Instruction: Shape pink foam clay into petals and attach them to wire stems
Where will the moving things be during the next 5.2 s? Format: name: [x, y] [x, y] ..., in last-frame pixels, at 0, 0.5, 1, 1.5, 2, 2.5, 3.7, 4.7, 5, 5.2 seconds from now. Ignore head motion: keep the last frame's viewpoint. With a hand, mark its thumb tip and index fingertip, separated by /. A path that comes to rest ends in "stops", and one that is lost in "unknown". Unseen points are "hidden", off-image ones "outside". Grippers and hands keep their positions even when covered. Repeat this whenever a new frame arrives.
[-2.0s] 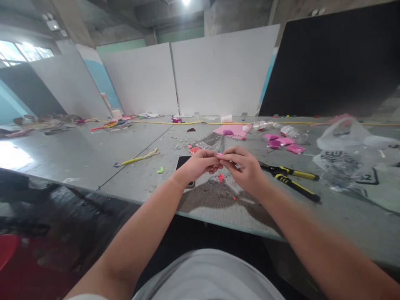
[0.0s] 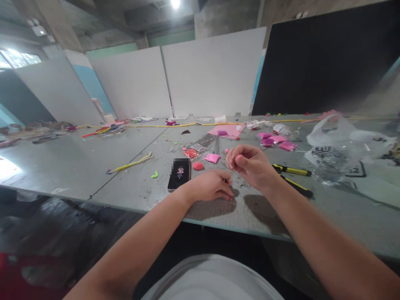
small coral-pink clay flower bud: [230, 190] [231, 184] [222, 165] [229, 159] [221, 165] [221, 166] [221, 169] [222, 172] stops
tiny pink clay petal: [238, 158] [244, 153] [236, 170] [238, 163] [227, 167] hidden hidden hidden hidden hidden
left hand: [232, 199]/[234, 199] [232, 185]/[233, 186] [225, 171]/[226, 165] [231, 165]/[232, 160] [225, 170]/[223, 164] [223, 170]/[223, 166] [223, 174]/[224, 171] [223, 176]/[225, 168] [223, 176]/[224, 173] [222, 176]/[225, 175]
right hand: [235, 159]/[236, 162] [241, 152]/[242, 159] [234, 172]/[229, 168] [235, 165]/[230, 159] [228, 166]/[222, 163] [226, 168]/[221, 165] [226, 171]/[222, 169] [224, 173]/[228, 171] [223, 177]/[229, 175] [222, 180]/[229, 177]

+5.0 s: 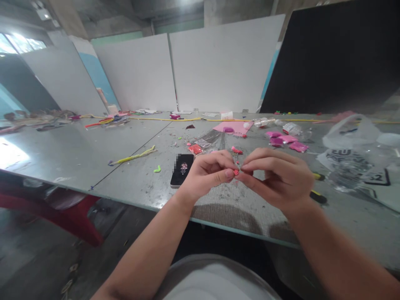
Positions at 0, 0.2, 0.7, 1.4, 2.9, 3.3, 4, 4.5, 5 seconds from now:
small coral-pink clay flower bud: [236, 172] [236, 173] [236, 177] [234, 173] [236, 171] [235, 169] [235, 198] stops
coral-pink foam clay lump: hidden hidden hidden hidden hidden hidden [203, 166] [205, 162] [211, 154]
left hand: [234, 176]/[235, 172] [234, 176]/[236, 175] [236, 182]/[235, 178] [235, 180]/[227, 176] [237, 176]/[230, 173] [236, 174]/[231, 171] [234, 195]/[236, 198] [205, 167]/[203, 162] [216, 155]/[212, 150]
right hand: [235, 176]/[243, 175] [234, 180]/[242, 177] [233, 180]/[243, 178] [240, 173]/[244, 176] [241, 173]/[239, 178] [246, 174]/[243, 175] [248, 158]/[249, 166] [244, 155]/[246, 162] [232, 159]/[229, 160]

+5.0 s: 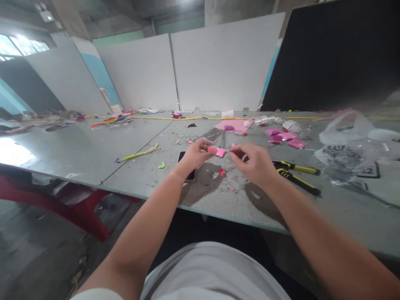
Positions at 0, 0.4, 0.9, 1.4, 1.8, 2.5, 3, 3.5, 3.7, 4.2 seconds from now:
coral-pink foam clay lump: [212, 150] [221, 155] [219, 146] [209, 135] [211, 156] [211, 160] stops
tiny pink clay petal: hidden hidden hidden [227, 132] [226, 141] [216, 141] [216, 146] [222, 154] [222, 155] [222, 145]
left hand: [217, 152]/[213, 147] [226, 160]/[225, 154] [226, 148]/[224, 143] [215, 135]/[214, 133] [213, 163]/[214, 160] [220, 146]/[217, 149] [222, 150]/[218, 153] [223, 157]/[221, 161] [224, 158]/[219, 161] [226, 146]/[219, 153]
right hand: [231, 154]/[229, 155] [227, 155]/[225, 155] [228, 150]/[227, 151] [227, 132]/[228, 133] [224, 140]/[224, 143] [221, 145]/[212, 142] [222, 148]/[216, 143] [220, 153]/[221, 147] [221, 152]/[223, 147] [221, 145]/[224, 144]

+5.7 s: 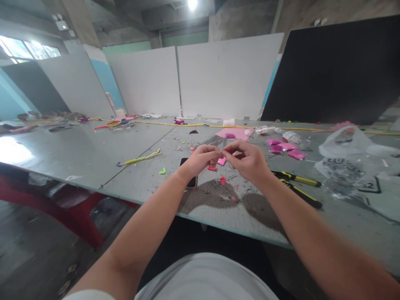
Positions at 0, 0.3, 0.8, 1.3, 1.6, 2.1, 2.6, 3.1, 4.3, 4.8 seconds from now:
tiny pink clay petal: [223, 152] [228, 149] [231, 147] [231, 146] [228, 148] [218, 153] [222, 165] [235, 158] [257, 180] [249, 202]
left hand: [225, 153]/[218, 159] [224, 152]/[217, 158] [224, 152]/[217, 158] [223, 150]/[215, 157] [225, 152]/[217, 158] [221, 155]/[215, 159] [224, 168]/[216, 168] [225, 158]/[219, 162] [239, 196]/[237, 198] [233, 203]/[233, 192]
right hand: [223, 152]/[224, 153] [227, 146]/[231, 147] [229, 145]/[235, 145] [229, 144]/[232, 143] [225, 146]/[226, 152] [223, 156]/[216, 156] [220, 167]/[224, 166] [232, 159]/[232, 160] [247, 180]/[257, 182] [242, 201]/[242, 194]

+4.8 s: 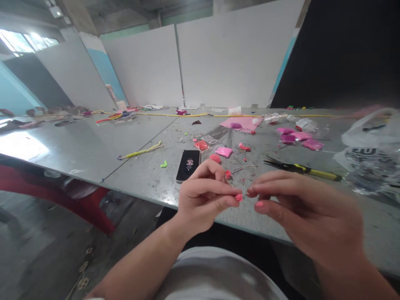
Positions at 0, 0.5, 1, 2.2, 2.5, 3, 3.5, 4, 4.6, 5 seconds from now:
small coral-pink clay flower bud: [239, 197] [237, 156] [231, 141] [230, 141] [231, 143] [235, 150] [235, 153] [236, 153] [239, 157] [238, 158]
tiny pink clay petal: [260, 204] [249, 162] [235, 147] hidden hidden hidden hidden hidden hidden hidden
left hand: [240, 204]/[241, 193] [239, 166]/[238, 165] [230, 141]/[231, 142] [228, 140]/[229, 142] [231, 145]/[230, 144] [233, 155]/[232, 152] [234, 157]/[230, 156] [234, 157]/[235, 157] [239, 163]/[241, 160] [239, 163]/[240, 161]
right hand: [251, 202]/[252, 194] [247, 169]/[246, 162] [236, 151]/[237, 147] [232, 157]/[229, 146] [233, 158]/[230, 149] [238, 155]/[238, 155] [239, 156]/[240, 158] [239, 156]/[244, 161] [239, 159]/[252, 167] [239, 160]/[251, 166]

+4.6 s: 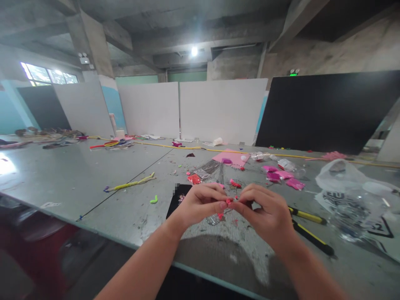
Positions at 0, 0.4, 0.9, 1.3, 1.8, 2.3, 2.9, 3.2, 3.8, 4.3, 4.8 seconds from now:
small coral-pink clay flower bud: [229, 202] [228, 202] [229, 204] [230, 203] [234, 211] [232, 238] stops
coral-pink foam clay lump: hidden hidden hidden hidden hidden [209, 197] [210, 194] [220, 189] [220, 193] [207, 194] hidden
left hand: [230, 207]/[232, 203] [230, 207]/[231, 204] [231, 209]/[229, 205] [232, 207]/[231, 206] [236, 218]/[235, 216] [229, 236]/[234, 238] [213, 196]/[212, 194] [228, 193]/[220, 187] [231, 196]/[222, 193] [210, 198]/[210, 193] [223, 189]/[217, 195]
right hand: [230, 202]/[242, 210] [230, 204]/[241, 209] [230, 203]/[239, 207] [230, 201]/[239, 205] [237, 194]/[247, 200] [237, 197]/[241, 203] [243, 193]/[235, 188] [230, 194]/[226, 193] [230, 196]/[228, 199] [240, 185]/[241, 193] [229, 194]/[228, 198]

